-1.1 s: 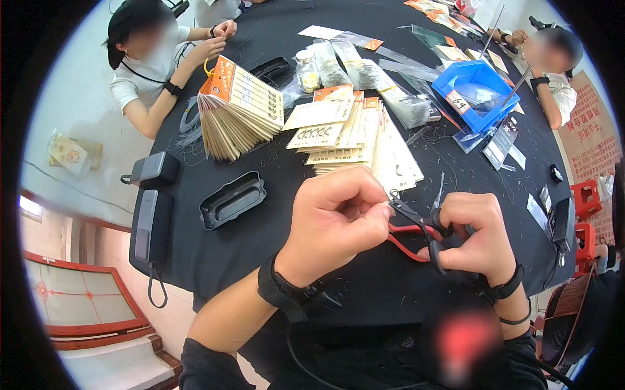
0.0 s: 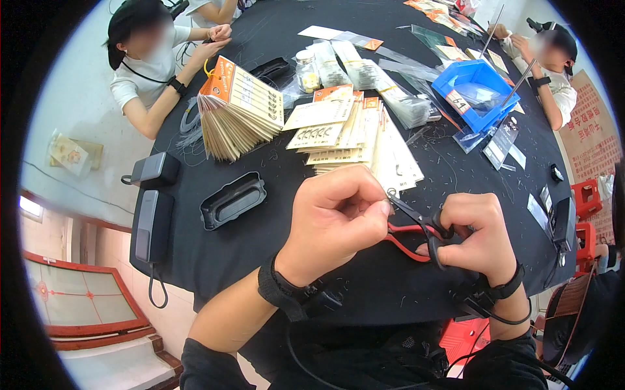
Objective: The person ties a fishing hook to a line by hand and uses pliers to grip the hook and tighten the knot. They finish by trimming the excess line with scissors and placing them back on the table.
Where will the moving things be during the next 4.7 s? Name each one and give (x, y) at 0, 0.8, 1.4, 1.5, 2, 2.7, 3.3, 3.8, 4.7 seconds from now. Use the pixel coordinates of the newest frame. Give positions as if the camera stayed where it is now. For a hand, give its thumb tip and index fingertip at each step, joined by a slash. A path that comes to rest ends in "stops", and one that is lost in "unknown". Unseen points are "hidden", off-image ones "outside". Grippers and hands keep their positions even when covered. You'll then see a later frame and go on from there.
black scissors: (418, 217) (420, 217) (429, 208) (439, 201) (423, 217) stops
right hand: (431, 249)/(457, 235) (437, 243)/(456, 233) (425, 239)/(438, 219) (423, 245)/(438, 217) (425, 245)/(451, 224) (428, 246)/(449, 232) (426, 245)/(453, 232) (427, 242)/(445, 233) (422, 245)/(452, 237)

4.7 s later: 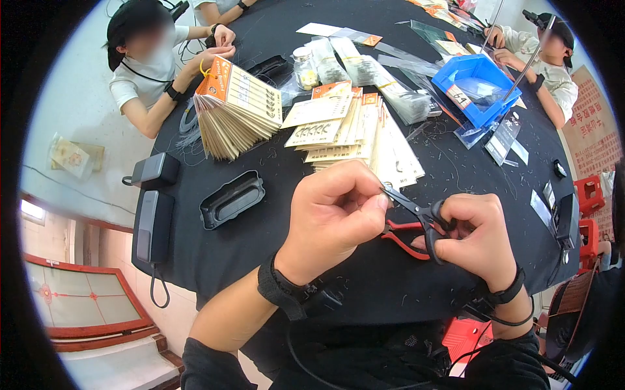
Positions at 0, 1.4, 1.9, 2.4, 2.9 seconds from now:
black scissors: (419, 213) (454, 186) (468, 225) (465, 219) (464, 171)
fishing hook with line: (387, 187) (387, 184) (415, 230) (414, 235) (408, 218)
left hand: (380, 202)/(369, 206) (379, 195)/(377, 201) (403, 239)/(399, 241) (403, 241)/(399, 243) (404, 220)/(398, 225)
right hand: (423, 243)/(453, 234) (428, 221)/(442, 215) (429, 229)/(443, 220) (421, 237)/(434, 220) (436, 196)/(440, 191)

